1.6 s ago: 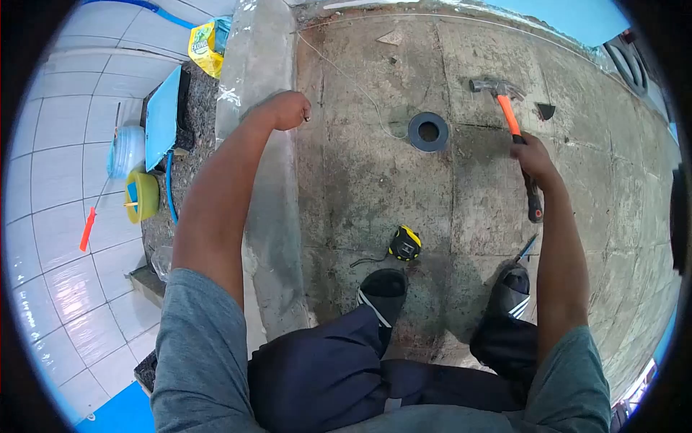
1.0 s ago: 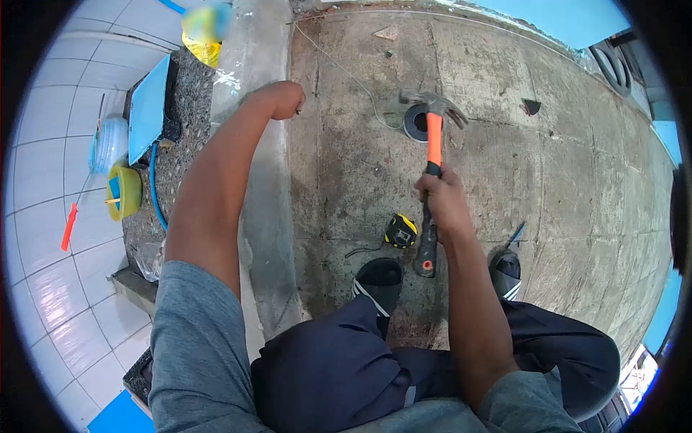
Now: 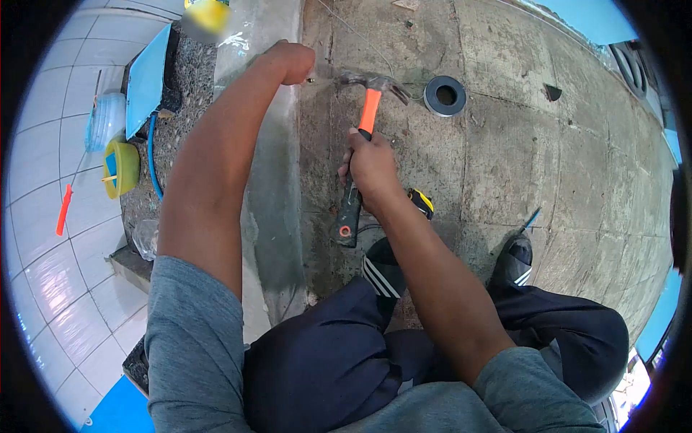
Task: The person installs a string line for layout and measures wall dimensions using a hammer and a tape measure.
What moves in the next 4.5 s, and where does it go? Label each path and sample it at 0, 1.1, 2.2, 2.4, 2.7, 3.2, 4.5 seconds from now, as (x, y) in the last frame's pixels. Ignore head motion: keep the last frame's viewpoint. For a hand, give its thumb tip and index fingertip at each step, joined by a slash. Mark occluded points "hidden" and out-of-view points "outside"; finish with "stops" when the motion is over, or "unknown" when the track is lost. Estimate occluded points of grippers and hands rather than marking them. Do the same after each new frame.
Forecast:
claw hammer with orange and black handle: (361, 146) (346, 143) (330, 146) (321, 148) (326, 148) (335, 151) (546, 160)
left hand: (296, 72)/(294, 74) (293, 74)/(292, 70) (291, 73)/(293, 68) (289, 74)/(291, 67) (288, 73)/(291, 65) (291, 72)/(291, 69) outside
right hand: (351, 131)/(351, 144) (337, 126)/(340, 134) (324, 130)/(328, 133) (312, 133)/(314, 139) (317, 134)/(320, 139) (323, 139)/(327, 144) (506, 69)/(509, 67)

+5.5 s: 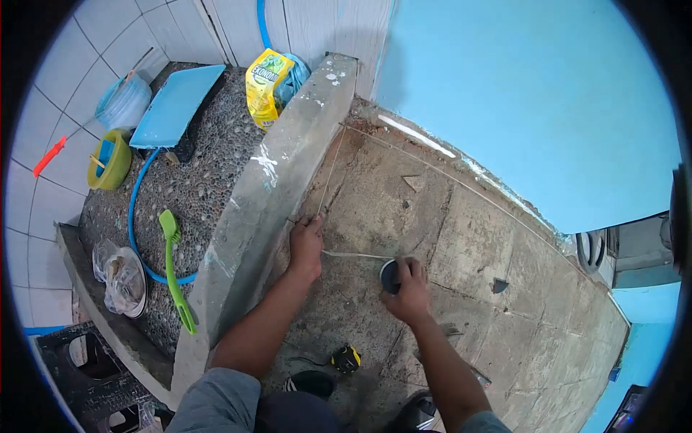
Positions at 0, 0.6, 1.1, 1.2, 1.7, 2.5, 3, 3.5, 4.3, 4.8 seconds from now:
dark spool of white string: (393, 276) (360, 304) stops
white string line: (330, 253) (334, 241) (344, 210) (356, 210) (360, 213) (382, 156) (376, 184) (370, 169) (370, 175) (369, 170)
left hand: (320, 217)/(324, 219) (337, 187)/(341, 194) (353, 160)/(357, 168) (365, 155)/(369, 160) (365, 182)/(371, 183) (378, 110)/(377, 113) (377, 155)/(380, 159) (347, 135)/(353, 137) (349, 139)/(350, 138) (347, 143)/(347, 140)
right hand: (383, 293)/(399, 258) (374, 228)/(385, 198) (467, 173)/(468, 156) (459, 171)/(462, 159) (368, 135)/(368, 126) (360, 128)/(358, 127) (361, 130)/(359, 133) (357, 135)/(354, 141) (354, 133)/(354, 134) (355, 130)/(353, 131)

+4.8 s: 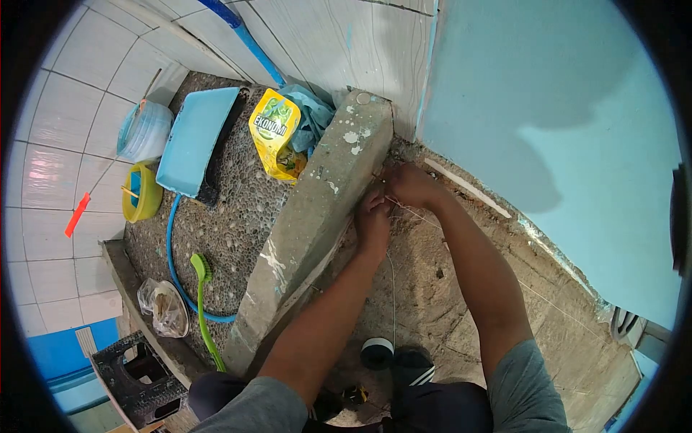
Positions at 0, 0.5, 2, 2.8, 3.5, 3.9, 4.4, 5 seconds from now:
left hand: (381, 202)/(382, 193) (383, 206)/(391, 213) (386, 194)/(386, 192) (384, 186)/(382, 176) stops
right hand: (389, 192)/(389, 188) (394, 220)/(397, 213) (411, 196)/(409, 191) (396, 182)/(388, 178) (388, 180)/(380, 175) (388, 172)/(386, 169) (391, 171)/(385, 168) (405, 173)/(404, 171)

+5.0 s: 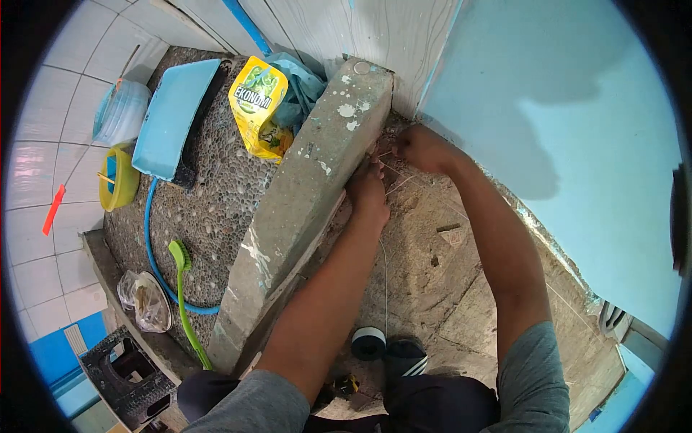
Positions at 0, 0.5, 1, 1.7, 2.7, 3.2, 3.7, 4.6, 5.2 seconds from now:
white string line: (385, 258) (386, 258) (386, 257) (383, 258) (385, 245) (385, 247) (385, 237) (387, 249) (387, 247)
left hand: (377, 163)/(378, 156) (377, 162)/(379, 156) (373, 161)/(377, 157) (366, 173)/(376, 174) (382, 166)/(385, 164) (369, 161)/(377, 164) (373, 171)/(375, 171) (371, 179)/(372, 173) (374, 180)/(377, 180)
right hand: (402, 153)/(401, 151) (391, 140)/(383, 144) (388, 137)/(383, 144) (372, 199)/(381, 173) (382, 160)/(380, 159) (385, 177)/(384, 162) (380, 267)/(379, 243) (457, 203)/(473, 187) (444, 205)/(438, 196)

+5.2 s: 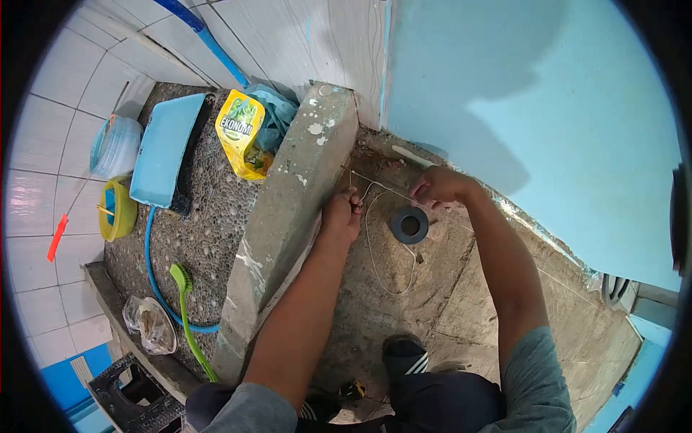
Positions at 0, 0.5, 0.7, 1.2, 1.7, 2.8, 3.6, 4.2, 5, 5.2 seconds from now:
dark spool of white string: (409, 225) (413, 217) (420, 165) (375, 331) (375, 323) (381, 286) (378, 208) (426, 146) (363, 354) (363, 354)
white string line: (370, 249) (369, 246) (369, 233) (398, 199) (398, 200) (374, 219) (370, 247) (370, 227) (370, 229) (373, 239)
right hand: (417, 203)/(412, 196) (419, 207)/(417, 193) (429, 168)/(432, 152) (382, 332)/(380, 317) (424, 195)/(435, 201) (390, 281)/(386, 267) (388, 190)/(390, 183) (436, 146)/(446, 133) (418, 227)/(415, 196) (436, 223)/(426, 196)

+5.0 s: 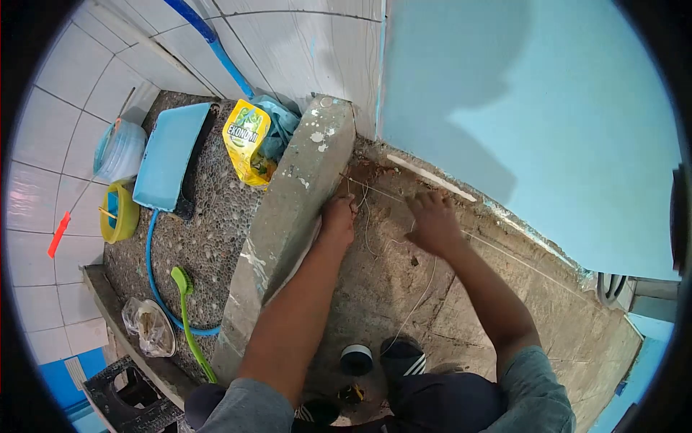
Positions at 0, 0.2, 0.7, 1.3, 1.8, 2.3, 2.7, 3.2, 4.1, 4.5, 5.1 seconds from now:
white string line: (367, 233) (369, 241) (377, 244) (370, 259) (368, 260) (398, 247) (360, 272) (309, 306) (304, 278) (304, 276) (311, 260)
triangular tile shard: (425, 233) (425, 233) (425, 233) (425, 233) (429, 233) (373, 270) stops
left hand: (351, 197)/(353, 196) (350, 195)/(352, 196) (350, 198)/(352, 196) (351, 197)/(351, 197) (351, 197)/(352, 196) (349, 200)/(351, 200) (340, 234)/(343, 233) (302, 333)/(306, 332) (285, 354)/(290, 351) (287, 349)/(288, 340) (303, 318)/(295, 301)
right hand: (412, 229)/(409, 200) (429, 225)/(419, 200) (391, 337)/(383, 328) (387, 347)/(387, 325) (428, 240)/(438, 237) (375, 392)/(372, 389) (371, 358)/(376, 341) (328, 274)/(333, 274) (295, 303)/(288, 303) (293, 306)/(287, 309) (297, 300)/(290, 303)

